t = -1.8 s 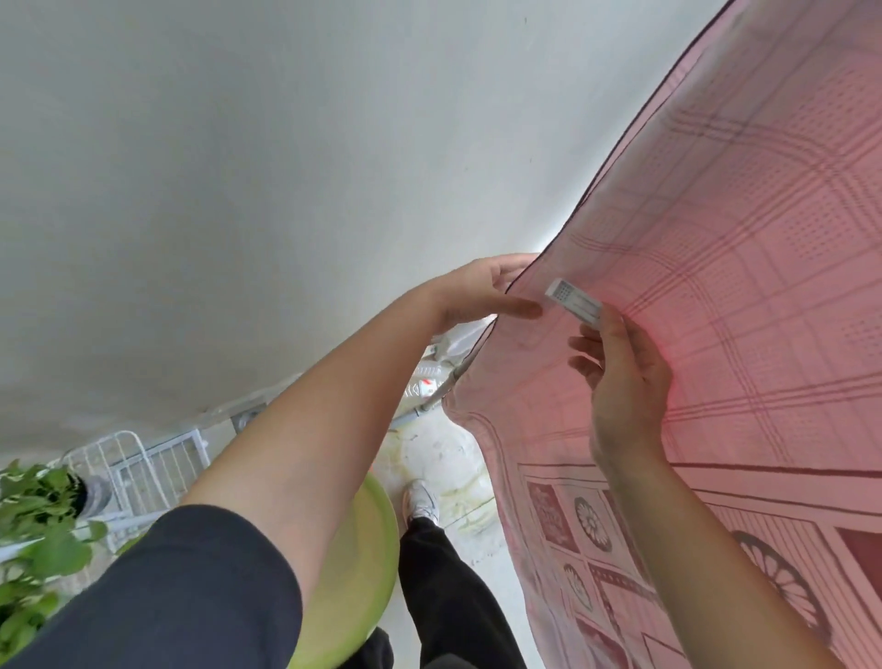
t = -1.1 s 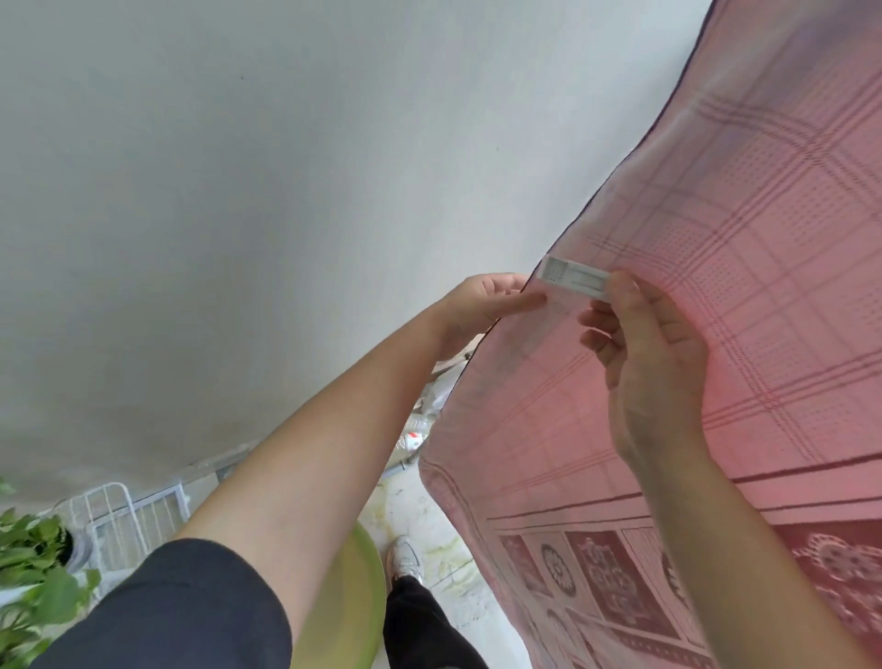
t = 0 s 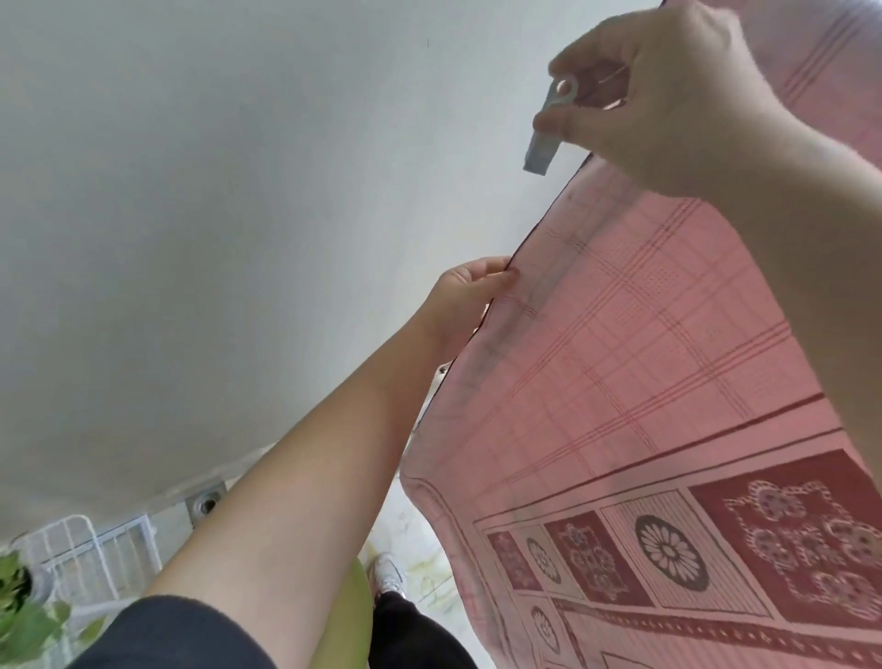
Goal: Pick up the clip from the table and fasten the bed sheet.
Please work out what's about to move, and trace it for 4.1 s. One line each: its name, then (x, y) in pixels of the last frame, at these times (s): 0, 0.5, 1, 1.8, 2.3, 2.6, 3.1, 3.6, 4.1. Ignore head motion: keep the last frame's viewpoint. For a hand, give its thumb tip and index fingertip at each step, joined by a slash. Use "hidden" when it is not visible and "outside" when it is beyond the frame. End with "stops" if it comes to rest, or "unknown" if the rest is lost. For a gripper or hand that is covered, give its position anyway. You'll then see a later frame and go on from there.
grey plastic clip: (549, 127) (525, 221) (521, 230) (528, 221) (528, 221) (528, 221) hidden hidden hidden
pink patterned bed sheet: (648, 400) (657, 383) (644, 381) (703, 476) stops
left hand: (516, 273)/(526, 271) (523, 256)/(525, 255) (523, 255)/(524, 255) (397, 265)/(364, 211) (606, 578)/(566, 461) outside unknown
right hand: (538, 115)/(550, 79) (501, 200)/(489, 184) (499, 216)/(490, 201) (516, 338)/(535, 278) (693, 628)/(755, 563) outside unknown

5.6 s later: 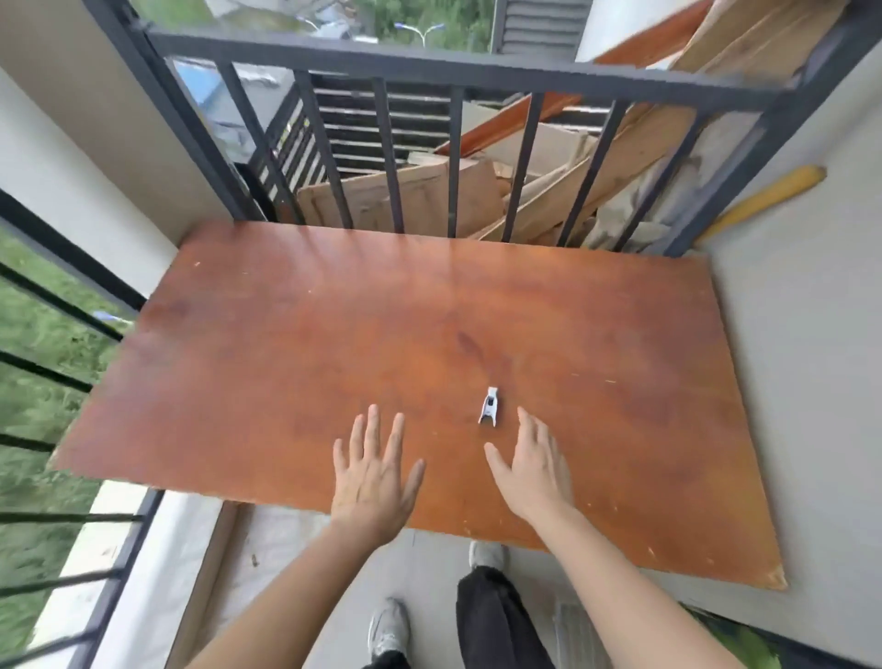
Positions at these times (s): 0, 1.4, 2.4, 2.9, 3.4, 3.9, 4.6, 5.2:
grey plastic clip: (489, 406) (149, 537) hidden hidden hidden hidden hidden hidden
left hand: (419, 457)/(398, 411) outside unknown
right hand: (492, 440)/(525, 405) (143, 595)/(115, 540) unknown

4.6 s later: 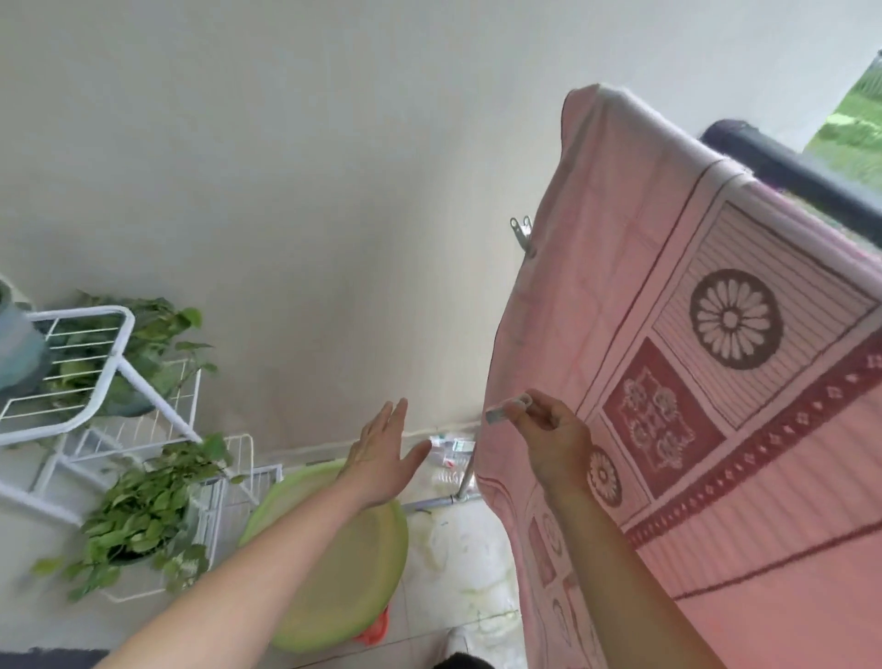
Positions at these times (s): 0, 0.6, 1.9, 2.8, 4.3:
grey plastic clip: (506, 410) (489, 340) (491, 362) (475, 339) (478, 390)
pink patterned bed sheet: (696, 400) (696, 400) (599, 404) (554, 426) (533, 442)
left hand: (428, 438)/(400, 398) (423, 381)/(414, 358) (500, 385)/(507, 384) (486, 387)/(489, 391) (474, 397)/(476, 400)
right hand: (509, 408)/(522, 394) (487, 326)/(496, 321) (487, 349)/(495, 338) (461, 333)/(470, 330) (459, 373)/(472, 364)

